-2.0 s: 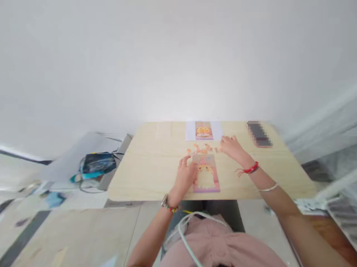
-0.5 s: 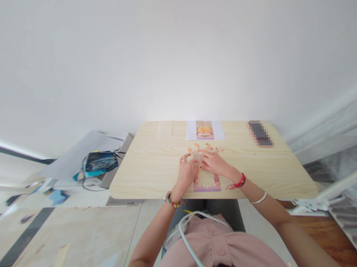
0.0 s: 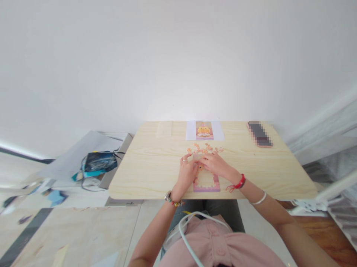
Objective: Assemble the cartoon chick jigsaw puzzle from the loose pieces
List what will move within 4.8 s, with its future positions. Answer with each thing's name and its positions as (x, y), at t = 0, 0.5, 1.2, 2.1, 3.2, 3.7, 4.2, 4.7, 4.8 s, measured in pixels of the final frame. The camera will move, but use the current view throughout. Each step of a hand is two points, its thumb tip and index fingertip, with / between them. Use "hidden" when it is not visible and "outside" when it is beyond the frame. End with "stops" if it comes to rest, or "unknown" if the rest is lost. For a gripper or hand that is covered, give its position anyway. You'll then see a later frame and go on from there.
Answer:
yellow-orange chick face puzzle piece: (200, 162) (204, 160) (205, 159) (207, 165) stops
left hand: (196, 165)/(199, 162) (201, 163)/(202, 160) (202, 163)/(205, 159) (203, 167)/(205, 163) (204, 169)/(203, 163) (203, 170)/(204, 167) (203, 170)/(204, 169) stops
right hand: (202, 164)/(200, 165) (207, 160)/(204, 160) (208, 162)/(204, 159) (210, 168)/(208, 166) (208, 171)/(209, 169) (207, 171)/(208, 172) (209, 170)/(207, 172) stops

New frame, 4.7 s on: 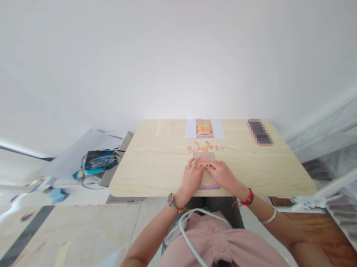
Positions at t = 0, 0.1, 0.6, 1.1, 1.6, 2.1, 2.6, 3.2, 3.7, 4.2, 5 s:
small orange puzzle piece: hidden hidden hidden hidden (206, 147) (209, 156) (210, 160) (203, 167) (199, 169) stops
left hand: (202, 170)/(206, 169) (202, 169)/(206, 169) (192, 162)/(195, 156) (187, 161)/(189, 155) (187, 161)/(189, 156) (195, 164)/(196, 159) (194, 167)/(196, 161) (195, 167)/(197, 163) (194, 171)/(199, 168) (196, 173)/(201, 170) (188, 159)/(191, 155)
right hand: (210, 169)/(208, 171) (210, 170)/(207, 171) (223, 155)/(218, 155) (211, 151)/(208, 150) (207, 150)/(207, 150) (209, 161)/(209, 161) (211, 164)/(211, 164) (205, 171)/(205, 169) (201, 171)/(200, 169) (201, 172)/(200, 172) (211, 151)/(208, 152)

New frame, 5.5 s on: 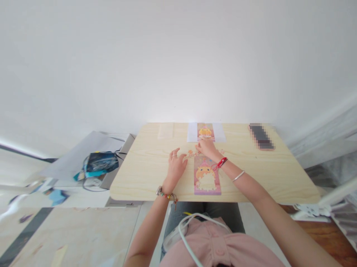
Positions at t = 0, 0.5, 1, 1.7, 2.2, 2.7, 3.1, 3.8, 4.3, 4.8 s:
small orange puzzle piece: (197, 147) (202, 158) (204, 172) stops
yellow-orange puzzle piece: (190, 152) (190, 152) (190, 152) (190, 152) (190, 152) (191, 152) (191, 149) (199, 154) (203, 157) (205, 161)
left hand: (185, 160)/(187, 156) (188, 166)/(191, 162) (196, 180)/(202, 176) (199, 179)/(204, 175) (197, 176)/(202, 172) (187, 171)/(190, 166) (185, 164)/(186, 160) (195, 161)/(196, 163) (199, 158)/(201, 161) (203, 164)/(204, 165)
right hand: (198, 146)/(199, 147) (202, 161)/(204, 160) (206, 175)/(208, 174) (207, 174)/(208, 177) (211, 171)/(209, 173) (192, 151)/(191, 151) (192, 150)/(192, 149) (202, 159)/(202, 160) (207, 161)/(206, 161) (209, 166)/(208, 166)

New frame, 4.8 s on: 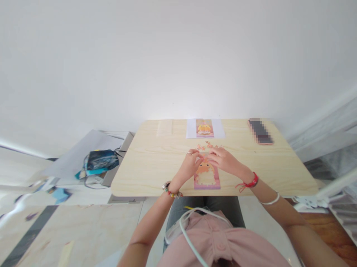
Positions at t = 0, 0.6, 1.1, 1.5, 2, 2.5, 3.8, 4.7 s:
yellow-orange puzzle piece: (204, 157) (210, 169) stops
left hand: (202, 160)/(203, 161) (207, 170)/(210, 167) (208, 170)/(208, 170) (207, 171)/(209, 170) (208, 172)/(210, 173) (205, 170)/(207, 164) (194, 166)/(196, 158) (187, 161)/(186, 152)
right hand: (208, 161)/(208, 162) (213, 171)/(213, 173) (212, 171)/(212, 173) (214, 173)/(212, 174) (216, 176)/(211, 173) (211, 151)/(210, 155) (218, 167)/(214, 157) (223, 148)/(222, 148)

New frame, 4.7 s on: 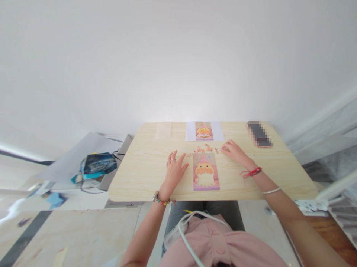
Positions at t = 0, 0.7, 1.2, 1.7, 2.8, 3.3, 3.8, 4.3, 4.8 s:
orange-pink puzzle piece: (210, 149) (210, 150) (211, 149) (211, 148) (211, 174) stops
left hand: (186, 164)/(185, 155) (187, 162)/(187, 155) (190, 165)/(191, 156) (191, 165)/(192, 157) (205, 183)/(210, 176) (203, 181)/(210, 176) (204, 181)/(209, 175) (204, 180)/(209, 176) (194, 168)/(198, 165)
right hand: (222, 150)/(222, 150) (210, 149)/(211, 151) (212, 151)/(212, 152) (210, 147)/(212, 151) (214, 175)/(213, 176) (216, 179)/(212, 178) (216, 180)/(212, 177) (216, 180)/(213, 177) (199, 147)/(202, 150)

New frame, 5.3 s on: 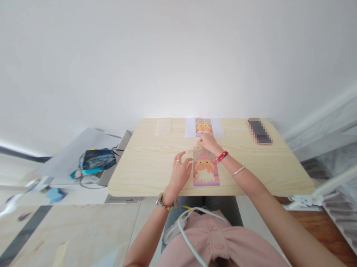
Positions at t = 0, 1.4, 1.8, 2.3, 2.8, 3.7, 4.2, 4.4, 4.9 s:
orange patterned puzzle piece: (199, 142) (202, 141) (202, 142) (200, 139) (206, 149) (204, 169) stops
left hand: (190, 163)/(193, 160) (199, 144)/(201, 144) (199, 144)/(199, 144) (199, 141)/(197, 141) (203, 151)/(204, 149) (202, 171)/(203, 168) (202, 171)/(203, 168) (201, 171)/(203, 170) (203, 171)/(203, 172)
right hand: (199, 142)/(201, 145) (202, 143)/(203, 146) (205, 143)/(205, 146) (201, 140)/(200, 142) (207, 148)/(209, 152) (207, 172)/(207, 172) (207, 171)/(207, 172) (207, 171)/(207, 172) (209, 173)/(205, 174)

